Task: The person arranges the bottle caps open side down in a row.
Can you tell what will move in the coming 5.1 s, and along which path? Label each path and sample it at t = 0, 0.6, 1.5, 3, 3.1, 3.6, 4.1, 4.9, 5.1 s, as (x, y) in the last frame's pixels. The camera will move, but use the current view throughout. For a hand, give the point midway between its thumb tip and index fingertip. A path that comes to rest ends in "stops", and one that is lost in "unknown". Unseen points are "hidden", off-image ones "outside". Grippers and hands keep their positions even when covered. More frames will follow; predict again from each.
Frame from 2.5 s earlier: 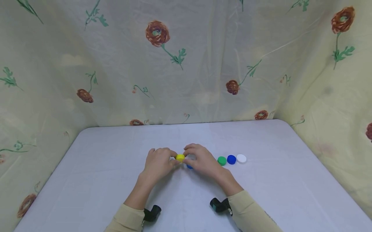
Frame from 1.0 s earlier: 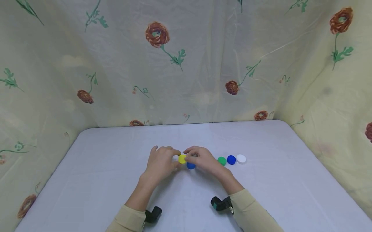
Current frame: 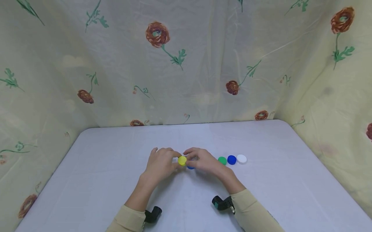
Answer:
left hand: (186, 158) (185, 159) (185, 159) (182, 161) (182, 161) (178, 161) (174, 162) stops
right hand: (189, 159) (188, 159) (189, 159) (187, 160) (186, 160) (184, 160) (179, 161) (176, 162) (176, 162)

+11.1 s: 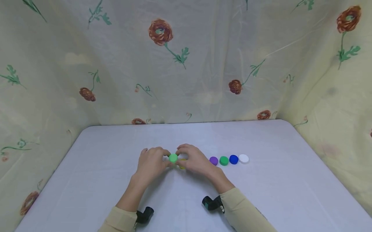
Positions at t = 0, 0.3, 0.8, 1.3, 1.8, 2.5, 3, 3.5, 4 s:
left hand: (177, 157) (177, 158) (177, 159) (177, 160) (177, 159) (174, 160) (171, 161) (167, 161) (165, 161)
right hand: (181, 157) (181, 157) (181, 159) (181, 159) (181, 158) (179, 158) (175, 157) (172, 159) (171, 159)

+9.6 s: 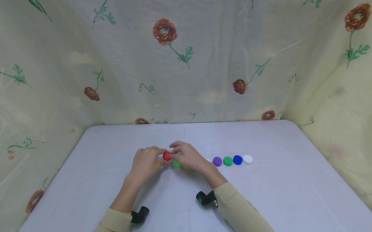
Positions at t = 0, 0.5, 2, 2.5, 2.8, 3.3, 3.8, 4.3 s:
left hand: (172, 155) (172, 155) (172, 158) (172, 160) (172, 159) (173, 156) (173, 148) (176, 145)
right hand: (175, 154) (174, 154) (176, 156) (176, 157) (176, 157) (178, 152) (183, 146) (193, 143)

